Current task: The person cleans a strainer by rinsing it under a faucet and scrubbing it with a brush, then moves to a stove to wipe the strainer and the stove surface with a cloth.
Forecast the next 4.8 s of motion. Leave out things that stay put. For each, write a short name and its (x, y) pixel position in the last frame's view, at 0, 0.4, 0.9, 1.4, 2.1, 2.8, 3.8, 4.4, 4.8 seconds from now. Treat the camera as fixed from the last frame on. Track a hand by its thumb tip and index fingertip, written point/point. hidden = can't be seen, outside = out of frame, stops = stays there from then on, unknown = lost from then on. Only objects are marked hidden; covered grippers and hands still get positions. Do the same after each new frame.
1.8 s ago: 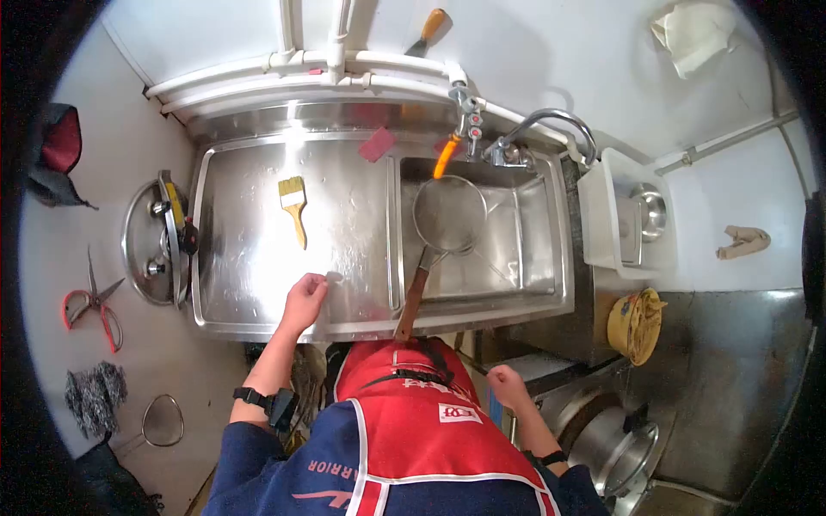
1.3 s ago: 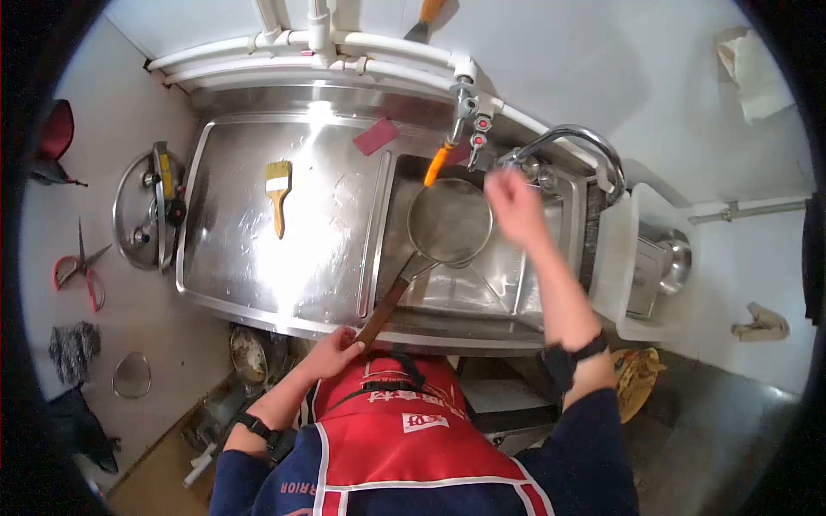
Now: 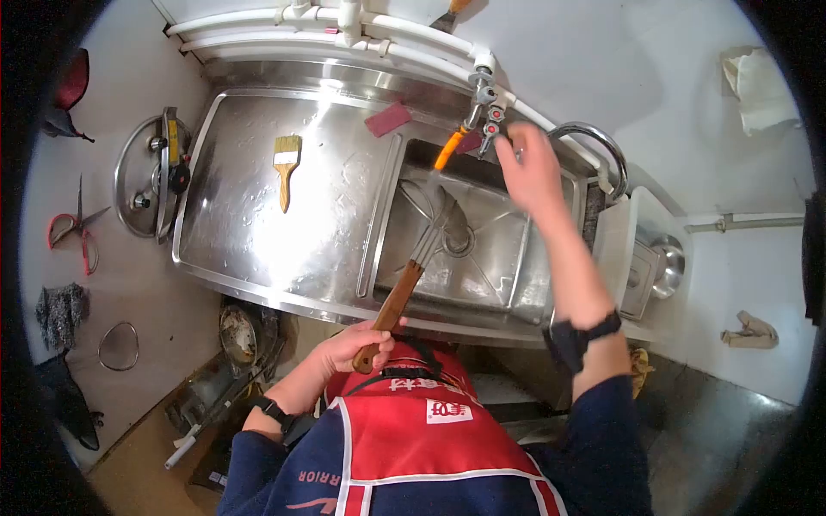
mesh strainer with wooden handle: (438, 217) (441, 205) (460, 213) (448, 204) (449, 207) (455, 213) (442, 212) (453, 204) (454, 194)
left hand: (388, 336)/(406, 323) (411, 324)/(420, 322) (304, 343)/(302, 340) (294, 423)/(298, 426) (263, 383)/(265, 384) (263, 379)/(265, 378) (270, 381)/(272, 382) (268, 377)/(270, 376) (268, 374)/(269, 375)
right hand: (501, 142)/(512, 136) (426, 305)/(422, 309) (455, 314)/(465, 316) (455, 311)/(461, 310) (444, 319)/(451, 318) (454, 329)/(461, 326) (479, 322)/(488, 313) (472, 323)/(482, 318) (461, 312)/(470, 307)

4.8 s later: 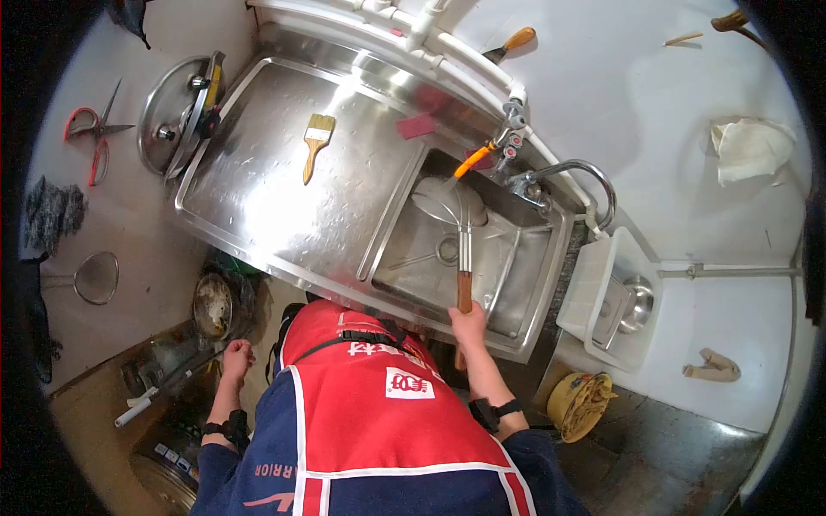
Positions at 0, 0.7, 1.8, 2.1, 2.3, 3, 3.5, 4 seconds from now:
mesh strainer with wooden handle: (453, 209) (434, 230) (444, 214) (436, 218) (435, 224) (446, 230) (448, 218) (448, 232)
right hand: (454, 309)/(462, 306) (467, 316)/(459, 318) (487, 309)/(500, 299) (492, 307)/(502, 298) (493, 315)/(503, 308) (501, 329)/(511, 317) (483, 315)/(492, 307) (482, 338)/(491, 331)

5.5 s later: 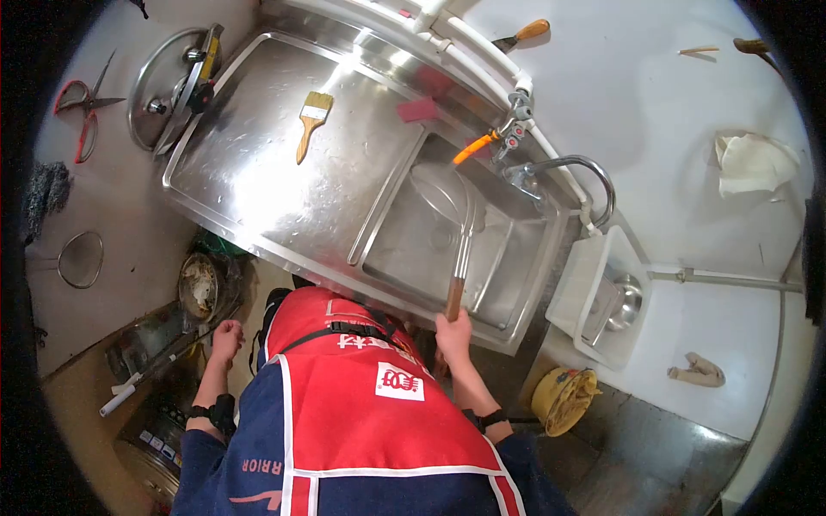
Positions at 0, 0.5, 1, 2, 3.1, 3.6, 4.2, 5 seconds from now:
mesh strainer with wooden handle: (453, 206) (435, 216) (429, 212) (408, 217) (431, 210) (454, 213) stops
flat brush with yellow wooden handle: (312, 119) (312, 119) (312, 119) (312, 119) (459, 215) (480, 241) (442, 225) (440, 241)
left hand: (238, 325)/(240, 326) (241, 330)/(243, 328) (236, 328)/(237, 328) (364, 291)/(364, 297) (357, 277)/(358, 280) (393, 284)/(385, 283) (399, 296)/(389, 292) (391, 300)/(384, 295)
right hand: (444, 314)/(451, 313) (460, 299)/(456, 303) (445, 292)/(439, 296) (371, 276)/(377, 289) (487, 219)/(488, 215) (504, 242)/(494, 241) (468, 220)/(460, 220) (457, 224)/(451, 227)

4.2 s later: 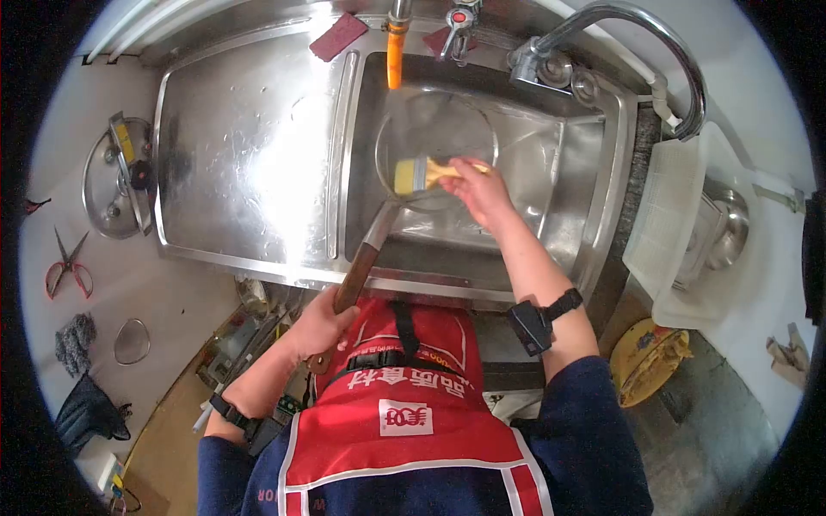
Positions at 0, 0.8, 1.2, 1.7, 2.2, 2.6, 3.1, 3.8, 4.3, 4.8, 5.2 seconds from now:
mesh strainer with wooden handle: (431, 157) (430, 163) (426, 164) (427, 172) (425, 170) (421, 175) (413, 164) (418, 160) (410, 147) (408, 144) (410, 159)
flat brush with yellow wooden handle: (430, 173) (435, 194) (458, 181) (433, 187) (490, 168) (454, 165) (481, 149) (428, 176) (448, 182) (512, 181) (430, 139)
left hand: (360, 312)/(357, 301) (356, 315)/(355, 304) (356, 315)/(358, 295) (357, 320)/(358, 307) (355, 318)/(354, 299) (355, 322)/(358, 307) (349, 316)/(346, 296) (348, 327)/(352, 310) (338, 313)/(329, 290) (314, 288)/(306, 271) (305, 296)/(300, 285)
right hand: (460, 159)/(453, 159) (447, 168)/(446, 171) (454, 169)/(458, 171) (449, 172)/(448, 172) (482, 167)/(485, 163) (468, 162)/(467, 157) (477, 167)/(479, 160) (431, 184)/(431, 179) (461, 186)/(456, 183) (539, 194)/(532, 189) (470, 112)/(460, 117)

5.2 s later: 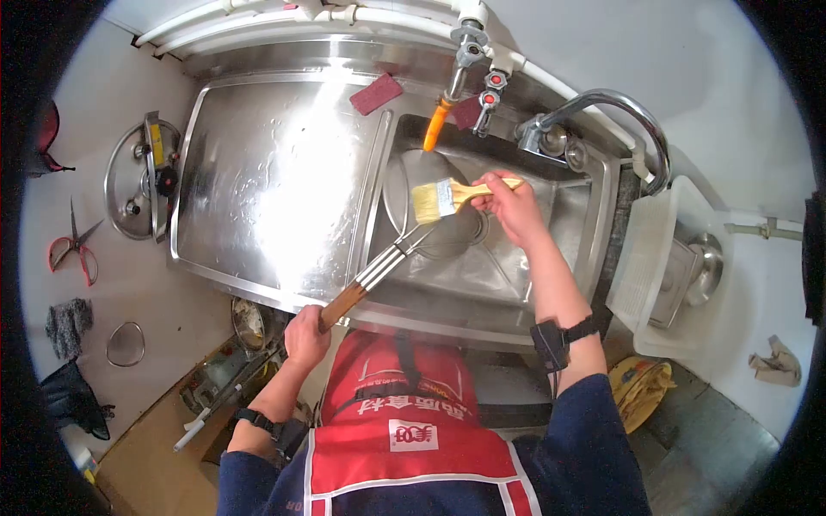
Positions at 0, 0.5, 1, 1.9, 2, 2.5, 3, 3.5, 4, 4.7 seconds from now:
mesh strainer with wooden handle: (430, 212) (433, 210) (432, 210) (435, 201) (436, 198) (439, 194) (428, 177) (423, 178) (425, 180) (424, 187)
flat brush with yellow wooden handle: (454, 196) (467, 199) (498, 186) (504, 214) (512, 211) (514, 207) (481, 192) (490, 168) (451, 174) (475, 169)
left hand: (324, 324)/(320, 314) (327, 320)/(325, 310) (326, 316)/(325, 305) (335, 313)/(328, 298) (339, 314)/(332, 300) (356, 318)/(343, 301) (371, 320)/(364, 305) (378, 323)/(367, 305) (379, 327)/(367, 313) (378, 329)/(369, 317)
right hand: (489, 176)/(480, 180) (472, 201)/(471, 190) (496, 186)/(495, 176) (511, 220)/(509, 215) (516, 221)/(512, 216) (511, 219)/(510, 213) (484, 205)/(481, 197) (495, 173)/(490, 164) (465, 177)/(462, 170) (468, 171)/(467, 168)

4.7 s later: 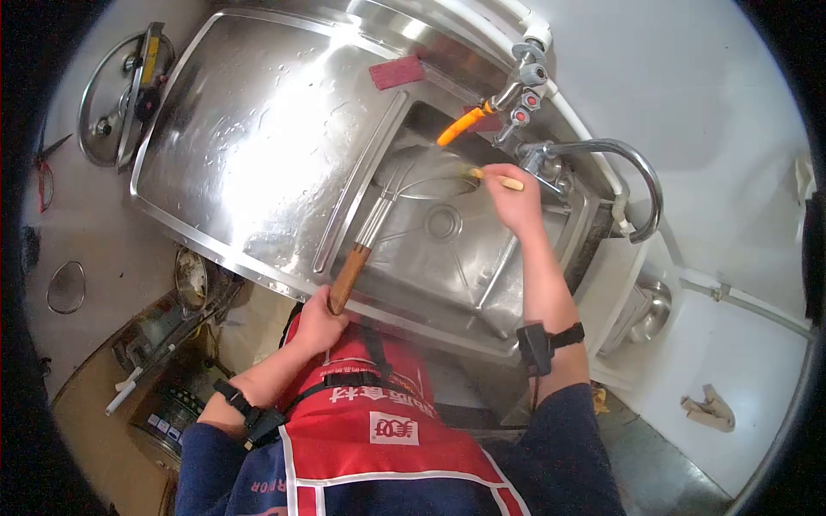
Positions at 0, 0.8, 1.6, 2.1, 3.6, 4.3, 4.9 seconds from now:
mesh strainer with wooden handle: (422, 178) (417, 185) (426, 206) (428, 186) (405, 208) (414, 198) (398, 180)
flat brush with yellow wooden handle: (485, 177) (479, 175) (513, 201) (479, 214) (497, 177) (518, 275) (515, 319)
left hand: (345, 314)/(337, 299) (337, 319)/(332, 304) (318, 330)/(313, 315) (259, 239)/(265, 226) (230, 238)/(237, 224) (251, 266)/(257, 252) (254, 282)/(250, 267)
right hand: (479, 177)/(477, 173) (488, 178)/(487, 176) (526, 206)/(523, 201) (489, 226)/(487, 216) (519, 171)/(510, 170) (554, 277)/(539, 277) (549, 326)/(536, 323)

